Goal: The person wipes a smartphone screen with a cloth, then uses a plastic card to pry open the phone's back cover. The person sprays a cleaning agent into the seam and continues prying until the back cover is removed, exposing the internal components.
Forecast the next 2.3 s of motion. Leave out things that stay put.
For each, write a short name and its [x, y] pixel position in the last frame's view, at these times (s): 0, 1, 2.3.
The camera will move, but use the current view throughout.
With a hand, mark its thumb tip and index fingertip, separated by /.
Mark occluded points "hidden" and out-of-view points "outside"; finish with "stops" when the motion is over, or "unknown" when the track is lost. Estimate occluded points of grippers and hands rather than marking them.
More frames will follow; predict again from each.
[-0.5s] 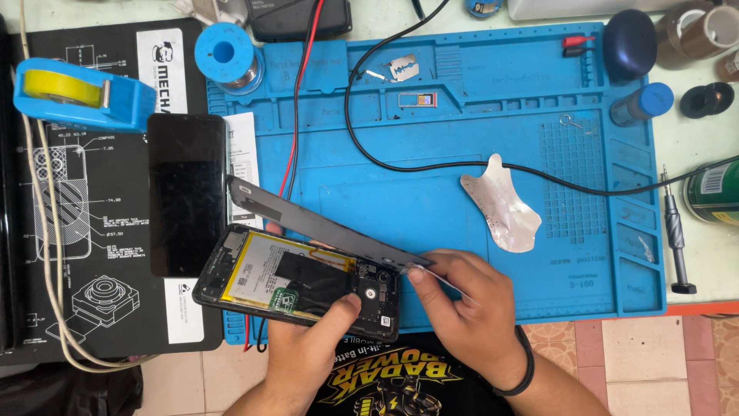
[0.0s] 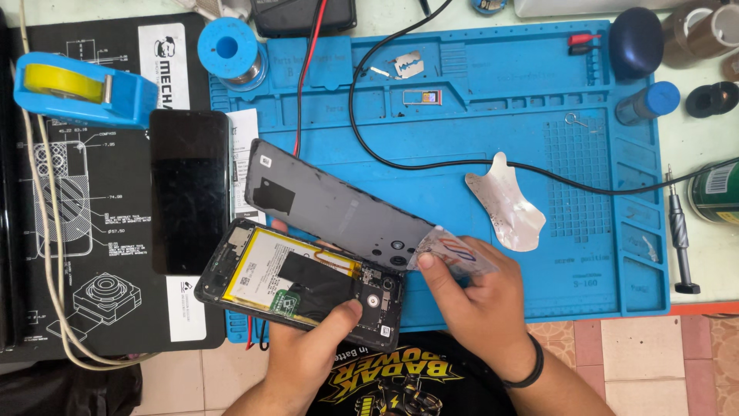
phone back cover: [341, 207] [352, 198] [509, 305]
white plastic card with logo: [456, 252] [539, 202] [525, 178]
left hand: [349, 309]/[285, 230] [357, 310]/[357, 280] [344, 313]/[308, 218]
right hand: [423, 257]/[428, 250] [535, 228]/[571, 189] [536, 270]/[557, 273]

